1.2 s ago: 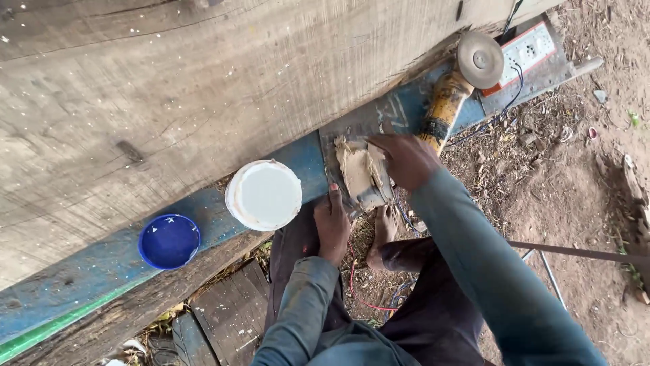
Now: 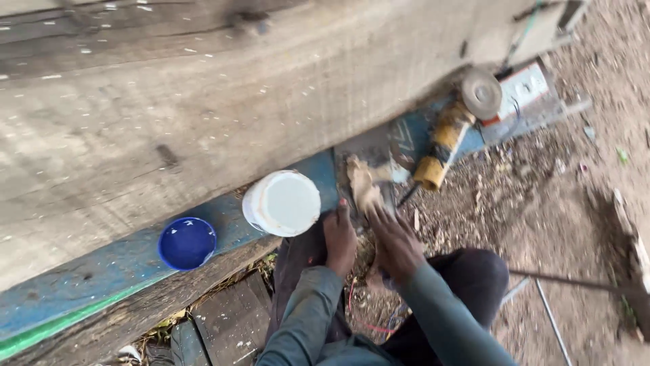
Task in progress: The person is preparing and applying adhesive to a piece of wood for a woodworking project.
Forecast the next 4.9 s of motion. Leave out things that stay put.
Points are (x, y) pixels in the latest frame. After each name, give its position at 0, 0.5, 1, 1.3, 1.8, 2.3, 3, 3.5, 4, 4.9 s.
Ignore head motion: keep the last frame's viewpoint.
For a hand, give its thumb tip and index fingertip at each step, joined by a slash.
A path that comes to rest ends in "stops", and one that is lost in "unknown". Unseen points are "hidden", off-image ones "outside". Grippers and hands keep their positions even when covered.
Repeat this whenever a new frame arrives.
blue plastic lid: (187, 243) (187, 243) (187, 243) (187, 243) (187, 243) (187, 243) (187, 243) (187, 243) (187, 243) (161, 269)
flat metal putty scraper: (386, 201) (382, 190) (384, 188) (377, 202) (376, 214) (369, 214) (387, 193) (380, 214) (420, 221) (400, 208)
metal mixing plate with beige putty: (368, 181) (362, 181) (365, 177) (355, 178) (358, 182) (356, 181) (362, 181) (362, 185) (394, 203) (394, 203)
left hand: (342, 202)/(351, 222) (340, 203)/(347, 218) (341, 205)/(352, 223) (342, 205)/(355, 216) (342, 206)/(350, 225) (344, 207)/(357, 214) (342, 209)/(347, 229) (337, 208)/(344, 225) (333, 265)/(332, 267) (198, 271)/(152, 252)
right hand: (385, 236)/(374, 208) (392, 191)/(388, 188) (375, 201)/(369, 211) (388, 191)/(380, 186) (393, 240)/(373, 216) (390, 215)/(365, 198) (405, 217)/(379, 207) (390, 248)/(374, 217) (442, 229)/(433, 216) (422, 212)/(412, 199)

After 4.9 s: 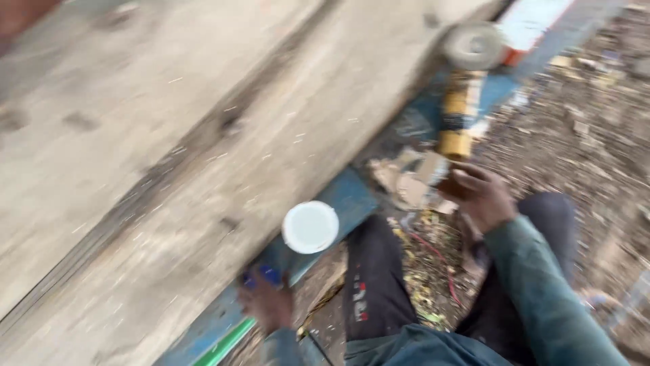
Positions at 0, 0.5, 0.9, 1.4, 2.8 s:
blue plastic lid: (263, 278) (261, 298) (301, 226) (293, 230) (323, 214)
flat metal putty scraper: (441, 176) (450, 173) (445, 183) (449, 187) (476, 192)
left hand: (286, 275)/(251, 267) (280, 299)/(251, 283) (320, 242)/(297, 242) (331, 250)/(305, 203) (411, 204)/(416, 205)
right hand: (463, 174)/(453, 163) (472, 176)/(463, 166) (468, 181)/(459, 173) (471, 185)/(463, 179) (476, 209)/(486, 196)

